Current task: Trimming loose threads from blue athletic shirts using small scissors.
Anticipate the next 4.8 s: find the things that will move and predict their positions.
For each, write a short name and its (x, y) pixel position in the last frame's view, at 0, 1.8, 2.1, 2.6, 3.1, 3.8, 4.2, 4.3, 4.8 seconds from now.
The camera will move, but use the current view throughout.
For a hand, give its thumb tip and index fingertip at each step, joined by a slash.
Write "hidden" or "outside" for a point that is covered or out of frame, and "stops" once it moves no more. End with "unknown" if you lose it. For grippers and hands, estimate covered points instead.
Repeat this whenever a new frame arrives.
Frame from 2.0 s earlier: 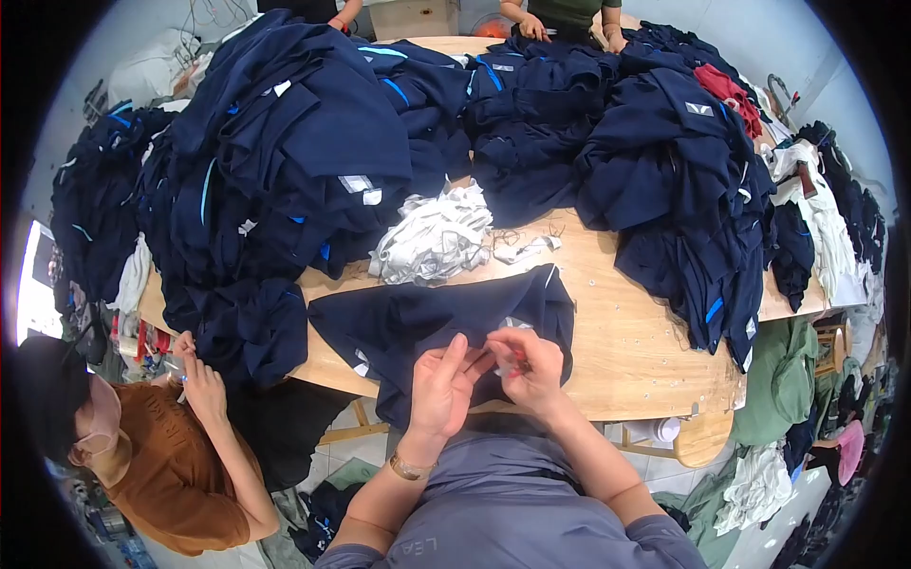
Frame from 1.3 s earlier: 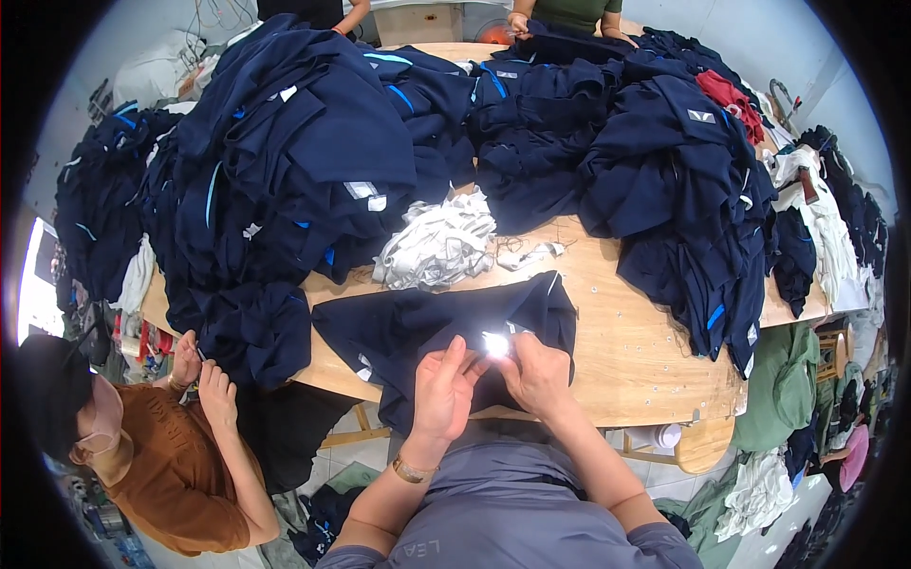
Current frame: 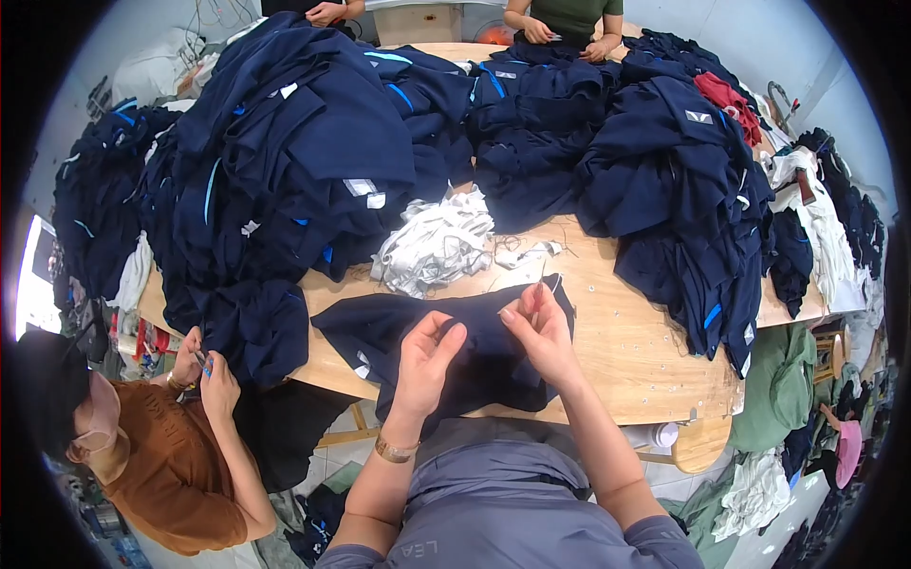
red-handled thread snips: (538, 296) (523, 322) (524, 333) (525, 336) (505, 336) stops
left hand: (465, 330)/(462, 334) (444, 326)/(439, 318) (442, 325)/(442, 314) (440, 322)/(438, 312) (442, 324)/(444, 313) (443, 326)/(446, 316) (456, 326)/(448, 322) stops
right hand: (505, 312)/(524, 312) (503, 339)/(518, 337) (491, 339)/(506, 329) (500, 350)/(519, 344) (490, 346)/(521, 342) (495, 345)/(521, 337) (500, 349)/(528, 338) (500, 355)/(529, 341) (501, 359)/(529, 338)

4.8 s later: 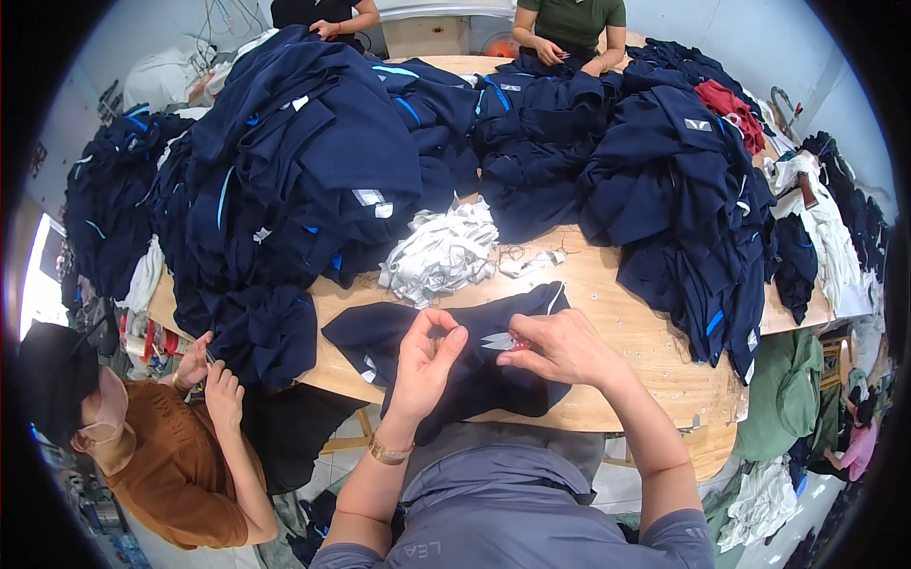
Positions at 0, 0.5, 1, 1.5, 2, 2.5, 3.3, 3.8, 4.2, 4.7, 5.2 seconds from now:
navy athletic garment with white stripes: (468, 353) (466, 352) (467, 352) (468, 355) (464, 354) (467, 352) (452, 346) (446, 332) (462, 324) (457, 326) (455, 327)
red-handled thread snips: (510, 343) (523, 336) (539, 316) (522, 299) (508, 327) (502, 337) (573, 321) (497, 324) (536, 312) (574, 316) (561, 325)
left hand: (463, 330)/(455, 329) (458, 327)/(452, 323) (459, 329)/(456, 325) (457, 324)/(451, 318) (450, 320)/(443, 313) (459, 327)/(452, 316) (414, 326)/(412, 338) (469, 341)/(472, 359) (480, 357)/(462, 331) (473, 319)/(485, 316) (464, 323)/(494, 319)
right hand: (502, 362)/(530, 342) (499, 349)/(507, 328) (514, 323)/(513, 321) (500, 313)/(497, 318) (493, 335)/(516, 337) (485, 350)/(513, 346) (542, 330)/(564, 331) (478, 347)/(501, 331) (502, 333)/(518, 322) (533, 330)/(554, 333) (520, 340)/(541, 339)

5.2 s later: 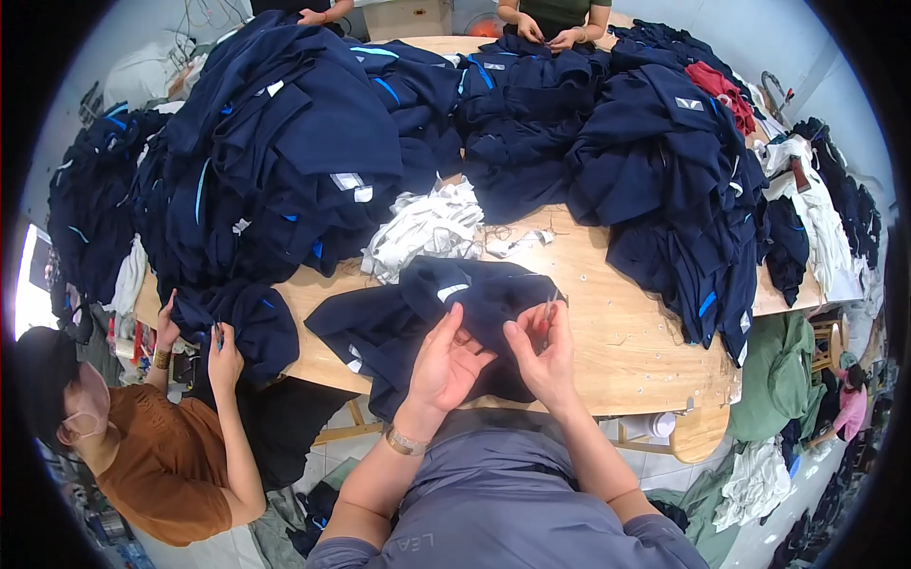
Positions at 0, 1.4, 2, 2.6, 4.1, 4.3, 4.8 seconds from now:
red-handled thread snips: (552, 309) (531, 353) (525, 348) (584, 328) (529, 311) (521, 307) (522, 339)
left hand: (451, 308)/(482, 303) (470, 319)/(485, 309) (492, 336)/(512, 334) (500, 308)/(515, 311) (436, 315)/(444, 305) (421, 314)/(432, 307) (460, 321)/(448, 305)
right hand: (509, 325)/(532, 324) (513, 355)/(520, 343) (508, 351)/(520, 329) (562, 331)/(561, 332) (509, 309)/(510, 276) (502, 308)/(501, 293) (504, 346)/(504, 330)

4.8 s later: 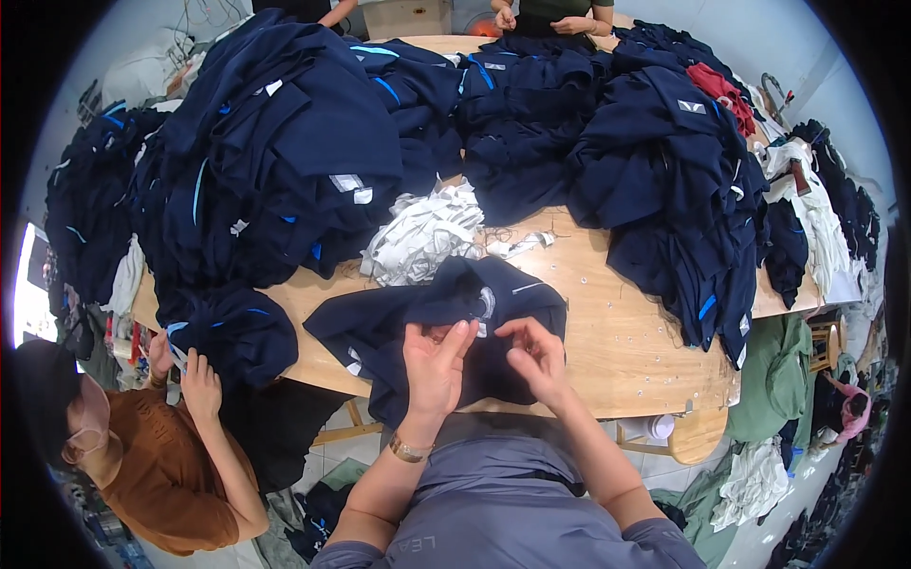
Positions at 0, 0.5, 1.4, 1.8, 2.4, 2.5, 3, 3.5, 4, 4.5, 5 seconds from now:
navy athletic garment with white stripes: (441, 320) (440, 319) (429, 322) (451, 330) (452, 332) (461, 328) (461, 329) (473, 320) (461, 274) (450, 334) (457, 336)
red-handled thread snips: (521, 343) (500, 329) (501, 340) (535, 278) (668, 252) (689, 259) (561, 309) (593, 336) (619, 321) (574, 354) (590, 353)
right hand: (503, 351)/(503, 334) (489, 340)/(511, 332) (486, 338)/(506, 324) (502, 306)/(522, 302) (634, 246)/(642, 253) (662, 247)/(667, 256) (544, 311)/(554, 308) (559, 342)/(583, 343) (597, 321)/(610, 321) (571, 356)/(570, 353) (580, 359)/(584, 349)

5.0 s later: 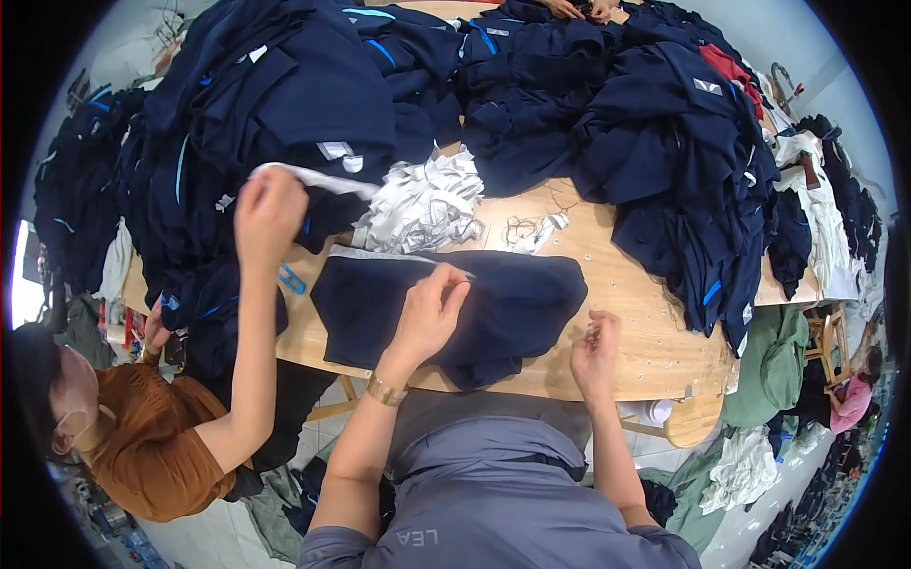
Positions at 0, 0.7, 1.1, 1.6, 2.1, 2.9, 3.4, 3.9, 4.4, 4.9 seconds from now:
red-handled thread snips: (594, 334) (521, 300) (514, 328) (511, 321) (504, 321) (522, 317) (567, 314) (563, 307) (581, 309) (611, 299)
left hand: (467, 289)/(463, 285) (454, 305)/(448, 280) (464, 313)/(455, 284) (450, 306)/(441, 281) (450, 308)/(439, 284) (476, 323)/(467, 294) (368, 257)/(362, 251) (291, 295)/(293, 294) (407, 311)/(398, 306) (397, 327)/(390, 297)
right hand: (583, 339)/(587, 330) (504, 312)/(522, 309) (494, 316)/(500, 305) (496, 329)/(518, 329) (490, 333)/(518, 331) (495, 319)/(509, 296) (545, 307)/(558, 281) (547, 305)/(559, 282) (561, 304)/(571, 284) (591, 293)/(593, 291)

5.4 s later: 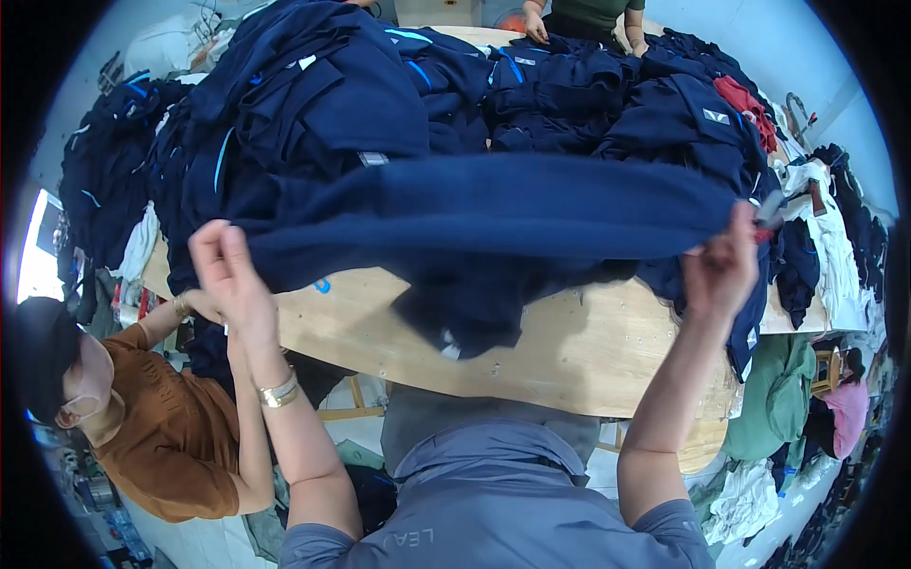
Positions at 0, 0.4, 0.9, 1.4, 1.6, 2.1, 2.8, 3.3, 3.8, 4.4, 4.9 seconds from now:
navy athletic garment with white stripes: (484, 235) (506, 320) (508, 321) (492, 323) (496, 323) (470, 347) (476, 356) (477, 352) (480, 352) (464, 352) (458, 350)
red-handled thread snips: (763, 228) (740, 353) (637, 279) (631, 253) (598, 251) (640, 341) (621, 310) (621, 311) (631, 313) (622, 283) (593, 290)
left hand: (235, 233)/(236, 231) (291, 303)/(295, 300) (456, 276)/(439, 267) (422, 284)/(409, 279) (435, 281)/(426, 271) (331, 350)/(322, 342) (409, 342)/(431, 306) (379, 248)/(394, 230) (232, 309)/(241, 299) (354, 341)/(350, 328) (341, 346)/(338, 356)
right hand: (741, 215)/(731, 220) (727, 346)/(713, 365) (623, 277)/(612, 284) (611, 252)/(609, 267) (578, 259)/(586, 263) (616, 353)/(612, 351) (600, 304)/(592, 310) (604, 309)/(597, 312) (612, 304)/(601, 310) (599, 282)/(597, 284) (570, 292)/(566, 296)

